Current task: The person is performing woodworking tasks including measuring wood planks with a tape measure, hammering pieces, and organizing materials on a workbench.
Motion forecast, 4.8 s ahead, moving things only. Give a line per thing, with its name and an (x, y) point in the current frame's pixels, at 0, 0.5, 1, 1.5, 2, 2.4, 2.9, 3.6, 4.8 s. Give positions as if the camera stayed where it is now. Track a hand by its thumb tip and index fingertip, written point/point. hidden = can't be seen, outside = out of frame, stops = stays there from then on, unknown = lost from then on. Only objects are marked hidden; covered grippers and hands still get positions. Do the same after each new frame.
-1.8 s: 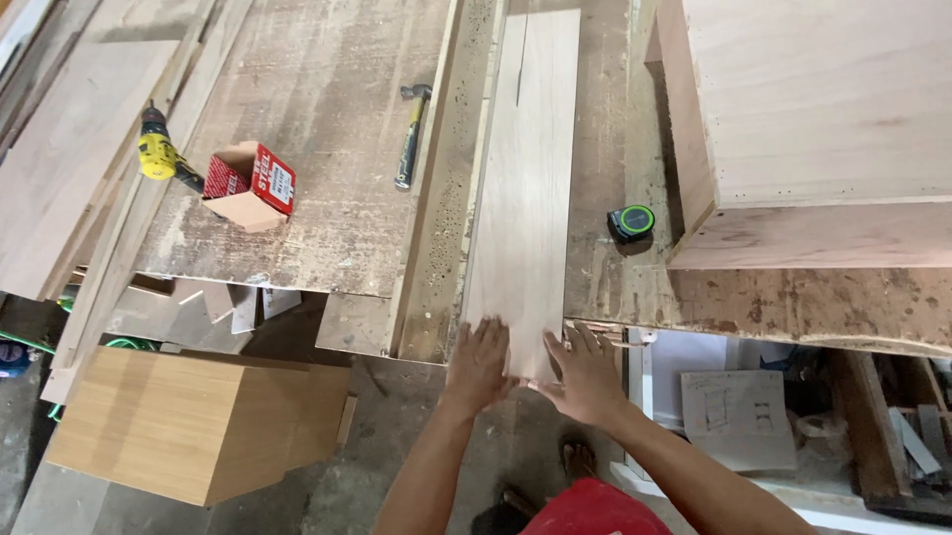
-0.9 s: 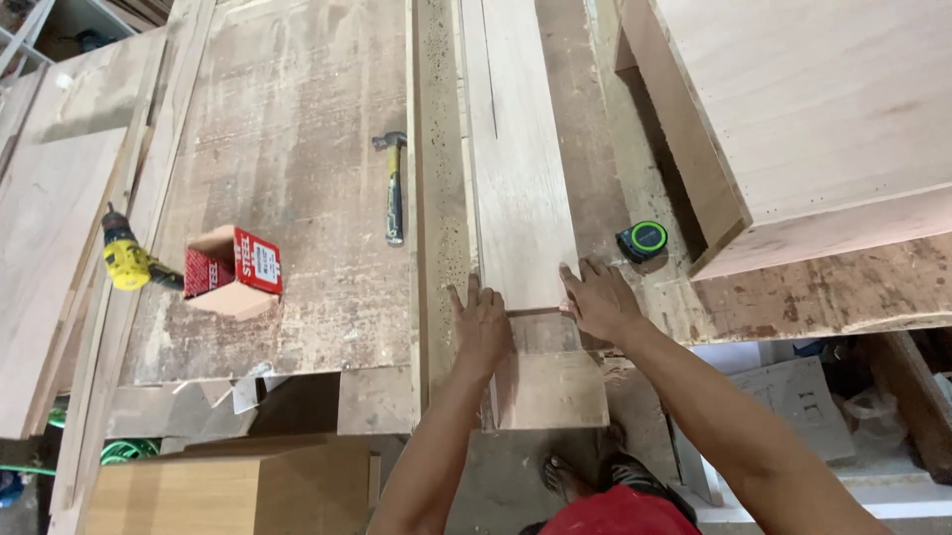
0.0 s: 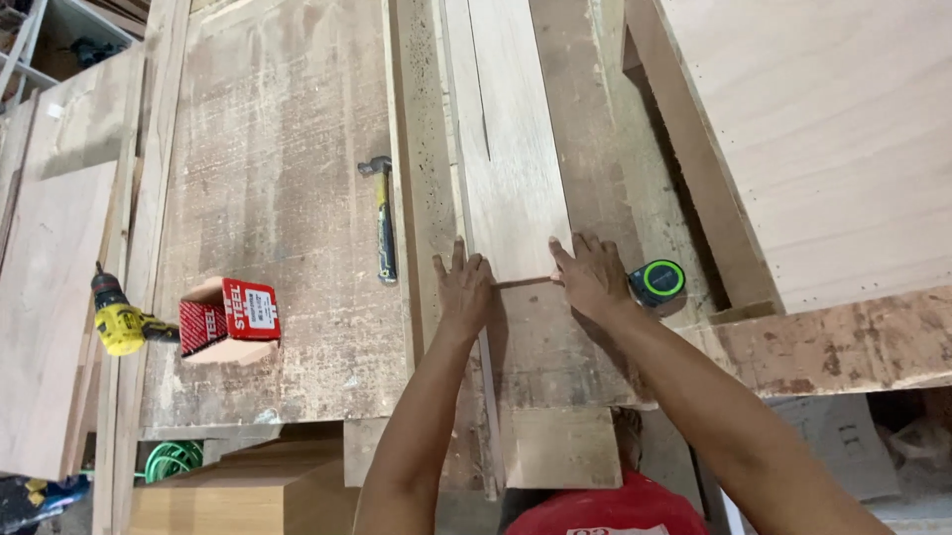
wide pale plywood board: (509, 131) (500, 114) (499, 94) (500, 71) (498, 59) (498, 56) (499, 47) (500, 46) (561, 32)
narrow plywood strip: hidden hidden hidden hidden hidden hidden (460, 50) (459, 26) outside
left hand: (479, 288)/(484, 271) (476, 243)/(478, 228) (473, 211)/(475, 196) (472, 187)/(471, 172) (464, 176)/(470, 159) (464, 174)/(468, 155) (464, 159)/(467, 151) (465, 97)/(461, 99) (482, 37)/(460, 44)
right hand: (555, 274)/(554, 247) (550, 230)/(543, 206) (548, 200)/(538, 176) (544, 175)/(534, 151) (543, 161)/(531, 137) (536, 154)/(529, 130) (540, 146)/(529, 123) (538, 140)/(530, 119) (562, 108)/(610, 69)

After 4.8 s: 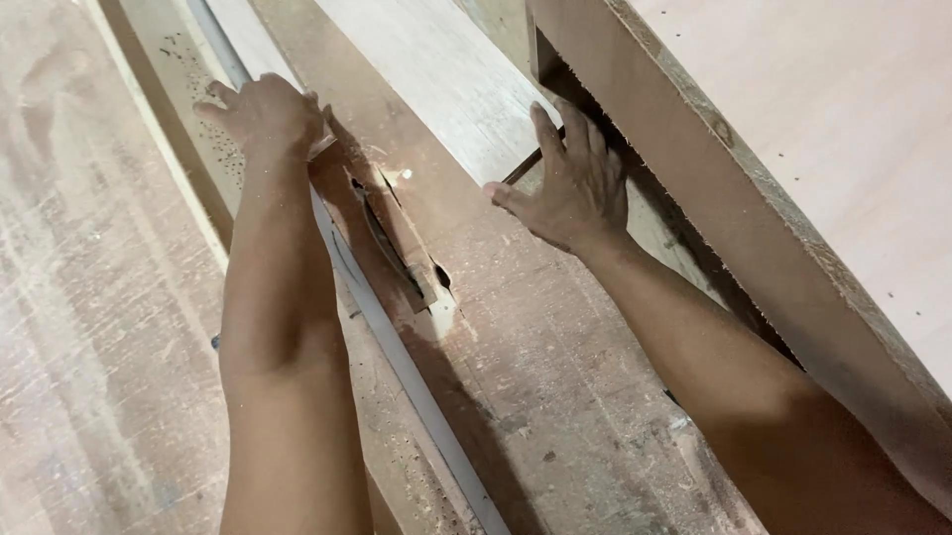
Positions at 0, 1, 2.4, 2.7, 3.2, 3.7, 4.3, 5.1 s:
wide pale plywood board: (439, 71) (453, 91) outside outside outside outside outside outside
narrow plywood strip: (253, 37) (123, 67) outside outside outside outside outside outside
left hand: (312, 94)/(282, 113) (85, 10)/(106, 34) outside outside outside outside outside outside
right hand: (487, 189)/(536, 104) (489, 204)/(543, 102) outside outside outside outside outside outside

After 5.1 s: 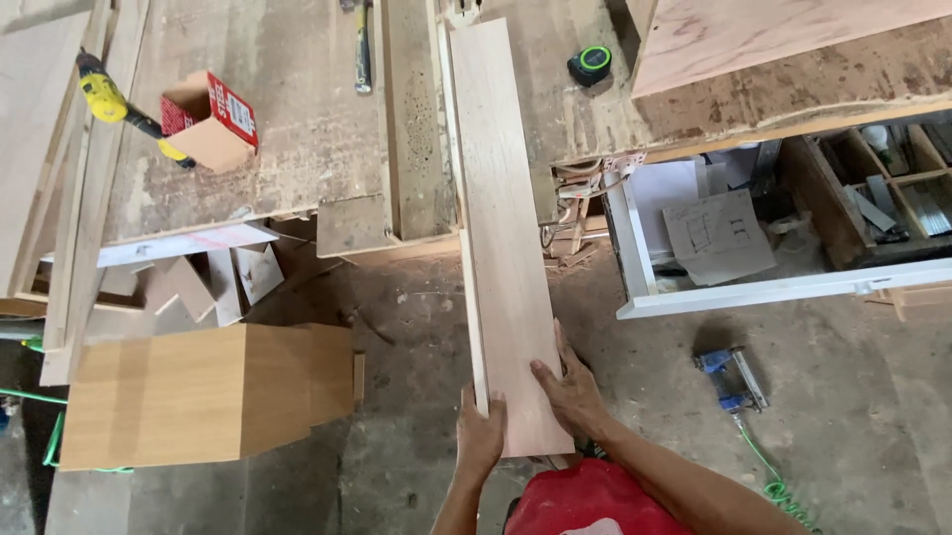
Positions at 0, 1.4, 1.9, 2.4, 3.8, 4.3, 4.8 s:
wide pale plywood board: (504, 230) (500, 190) (495, 177) (494, 152) (493, 116) (489, 93) (486, 81)
narrow plywood strip: (463, 223) (457, 179) (456, 165) (455, 142) (452, 105) (450, 87) (449, 73)
left hand: (497, 391)/(486, 379) (488, 340)/(471, 333) (485, 318)/(468, 314) (483, 287)/(456, 283) (479, 258)/(473, 253) (477, 240)/(465, 250) (485, 227)/(445, 239)
right hand: (534, 361)/(558, 321) (523, 312)/(550, 273) (521, 290)/(546, 255) (518, 257)/(544, 222) (533, 307)/(523, 257) (531, 278)/(522, 240) (526, 261)/(518, 223)

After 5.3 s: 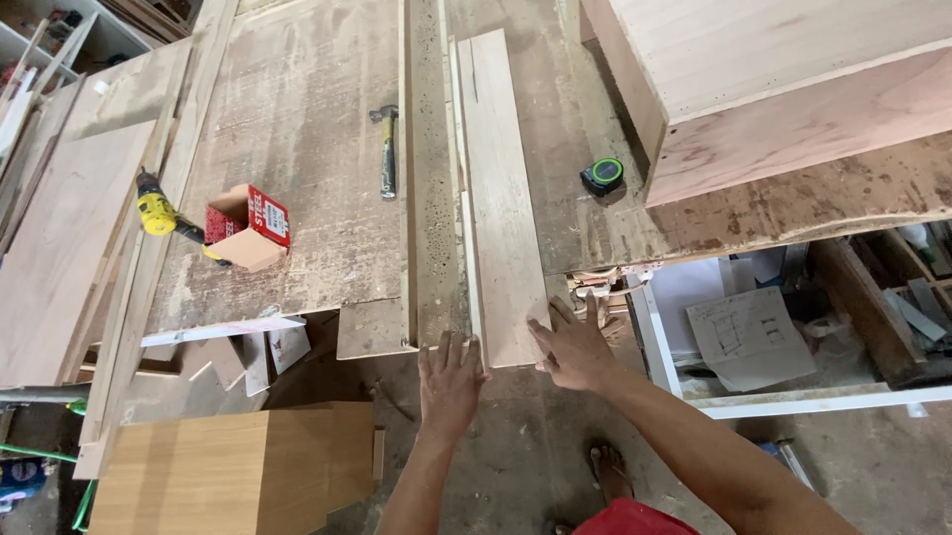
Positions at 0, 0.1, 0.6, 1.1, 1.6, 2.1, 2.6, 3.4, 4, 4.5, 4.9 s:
wide pale plywood board: (500, 193) (497, 188) (496, 161) (494, 173) (487, 153) (491, 132) (487, 119) (491, 111) (483, 75) (491, 132) (491, 119)
narrow plywood strip: (466, 193) (464, 184) (464, 150) (463, 159) (449, 137) (460, 105) (454, 99) (464, 79) (451, 51) (455, 96) (455, 96)
left hand: (485, 378)/(474, 343) (483, 370)/(473, 340) (481, 322)/(476, 297) (476, 296)/(475, 275) (473, 292)/(471, 270) (472, 266)/(469, 248) (476, 262)/(466, 234) (467, 235)/(466, 213) (466, 212)/(465, 194) (505, 277)/(499, 271) (601, 354)/(605, 347)
right hand: (540, 366)/(530, 325) (540, 358)/(530, 319) (533, 313)/(521, 279) (525, 282)/(517, 249) (532, 277)/(518, 255) (525, 259)/(519, 232) (526, 239)/(516, 215) (522, 215)/(516, 192) (518, 194)/(514, 171) (524, 174)/(533, 164) (534, 175)/(537, 176)

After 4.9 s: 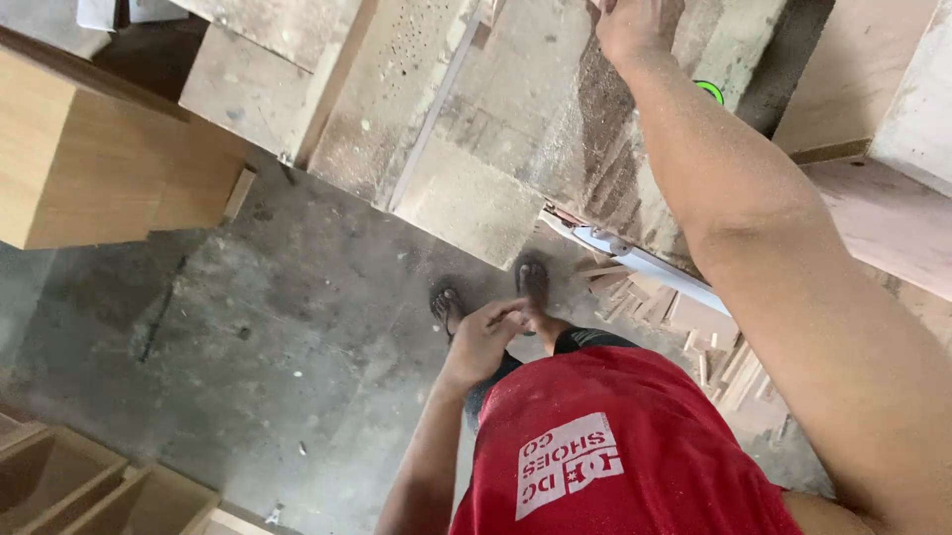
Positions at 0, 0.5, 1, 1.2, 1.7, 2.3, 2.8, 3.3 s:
left hand: (518, 313)/(527, 301) (569, 259)/(570, 245) (588, 252)/(581, 225) stops
right hand: (610, 8)/(612, 14) (615, 1)/outside outside outside outside outside outside outside

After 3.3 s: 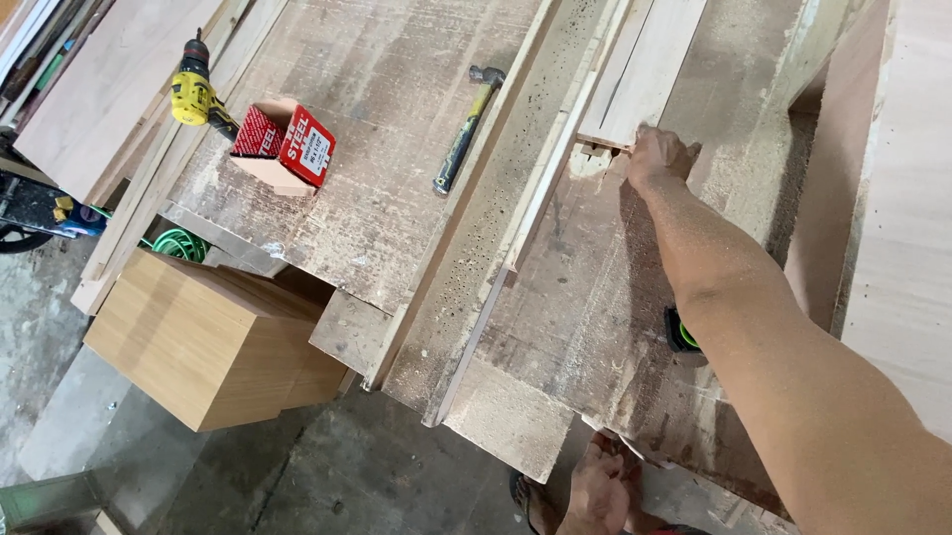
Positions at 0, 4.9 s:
wide pale plywood board: (647, 65) outside
narrow plywood strip: (568, 129) (509, 120)
left hand: (624, 464)/(616, 436) (301, 425)/(305, 427)
right hand: (648, 151)/(636, 133) (469, 240)/(486, 249)

